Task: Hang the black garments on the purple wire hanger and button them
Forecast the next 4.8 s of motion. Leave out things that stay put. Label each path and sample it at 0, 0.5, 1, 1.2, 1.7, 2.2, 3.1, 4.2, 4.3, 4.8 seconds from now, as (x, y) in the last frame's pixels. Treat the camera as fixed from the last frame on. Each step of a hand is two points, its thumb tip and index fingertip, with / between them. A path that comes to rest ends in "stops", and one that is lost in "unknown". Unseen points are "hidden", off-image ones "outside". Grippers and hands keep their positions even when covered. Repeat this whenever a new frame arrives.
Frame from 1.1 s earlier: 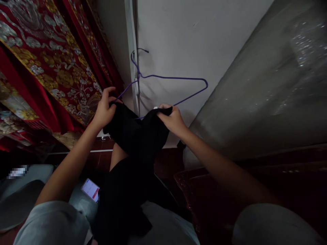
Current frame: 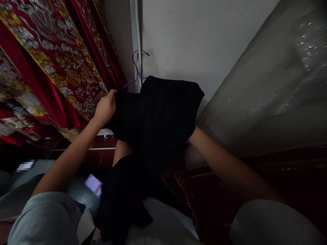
black sleeveless garment: (156, 119) (159, 102) (135, 129) (130, 136) (133, 140) (138, 110) (141, 117) (142, 116) (142, 116) (143, 119)
purple wire hanger: (139, 78) (133, 72) (117, 92) (112, 113) (130, 108) (141, 64) (145, 77) stops
left hand: (115, 97)/(117, 92) (116, 93)/(114, 91) (108, 96)/(113, 89) (128, 100)/(129, 99) (131, 112)/(128, 109) unknown

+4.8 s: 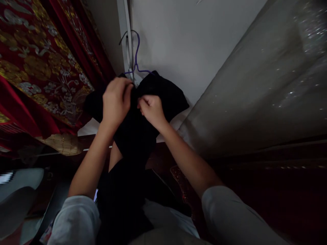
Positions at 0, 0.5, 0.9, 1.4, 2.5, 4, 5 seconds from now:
black sleeveless garment: (137, 121) (145, 123) (139, 157) (146, 147) (143, 138) (150, 121) (112, 153)
purple wire hanger: (136, 68) (136, 68) (136, 68) (136, 68) (142, 68) (136, 68) (84, 116)
left hand: (131, 84)/(132, 86) (110, 127)/(110, 129) (139, 132)/(141, 132) (137, 149)/(131, 151) (108, 101)/(117, 91) (109, 80)/(106, 93) (101, 122)/(100, 120)
right hand: (138, 101)/(138, 110) (144, 138)/(144, 144) (137, 144)/(137, 132) (150, 113)/(143, 113) (161, 114)/(165, 112) (192, 83)/(176, 92) (144, 121)/(140, 114)

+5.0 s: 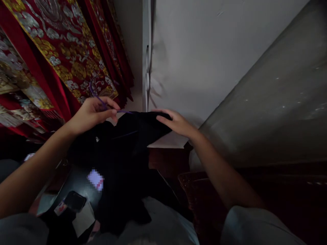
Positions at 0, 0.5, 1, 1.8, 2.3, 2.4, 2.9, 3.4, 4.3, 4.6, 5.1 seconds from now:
black sleeveless garment: (125, 140) (145, 104) (155, 115) (149, 114) (149, 114) (148, 114) (147, 114) (148, 113) (148, 114) (145, 107) (146, 111)
purple wire hanger: (106, 108) (127, 89) (146, 73) stops
left hand: (120, 112)/(119, 111) (124, 114)/(128, 103) (148, 141)/(145, 145) (149, 149)/(138, 137) (149, 152)/(141, 143) (149, 153)/(141, 144) (147, 151)/(141, 145) (149, 153)/(146, 148) (153, 157)/(154, 150) (154, 126)/(155, 119) unknown

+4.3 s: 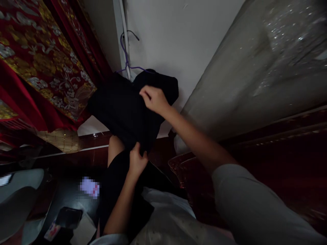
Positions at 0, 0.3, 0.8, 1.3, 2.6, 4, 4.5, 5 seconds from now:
black sleeveless garment: (134, 110) (131, 102) (132, 107) (139, 118) (134, 128) (156, 108) (145, 112) (124, 125)
purple wire hanger: (127, 66) (127, 66) (127, 66) (127, 66) (127, 66) (124, 64) (124, 67) (98, 89)
left hand: (145, 151)/(145, 145) (142, 120)/(142, 114) unknown
right hand: (140, 97)/(140, 100) (141, 81)/(145, 89) (136, 105)/(141, 110) (149, 136)/(149, 140) (144, 90)/(146, 96) unknown

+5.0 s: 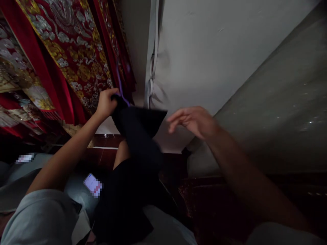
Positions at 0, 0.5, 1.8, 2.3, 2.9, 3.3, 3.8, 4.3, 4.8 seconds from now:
black sleeveless garment: (139, 133) (126, 170) (147, 123) (153, 121) (152, 118) (152, 118) (149, 119) (149, 115) (151, 127)
purple wire hanger: (122, 97) (131, 127) (158, 79) stops
left hand: (118, 99)/(121, 100) (170, 125)/(160, 131) (139, 150)/(140, 148) (151, 157)/(147, 149) (153, 158)/(154, 153) (152, 158)/(154, 153) (156, 158)/(156, 155) (165, 132)/(169, 125) (170, 97)/(162, 100)
right hand: (184, 109)/(166, 123) (153, 134)/(161, 115) (158, 128)/(170, 116) (162, 153)/(166, 158) (153, 156)/(155, 153) (152, 154)/(153, 154) (159, 127)/(157, 129) (172, 91)/(170, 96) (163, 100)/(164, 104)

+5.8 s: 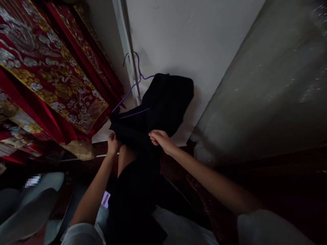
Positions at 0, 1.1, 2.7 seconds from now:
black sleeveless garment: (156, 116) (155, 155) (142, 145)
left hand: (119, 132)/(118, 134) (146, 165)/(147, 162) (123, 143)/(118, 149)
right hand: (149, 134)/(151, 137) (157, 134)/(154, 132) (147, 107)/(142, 97)

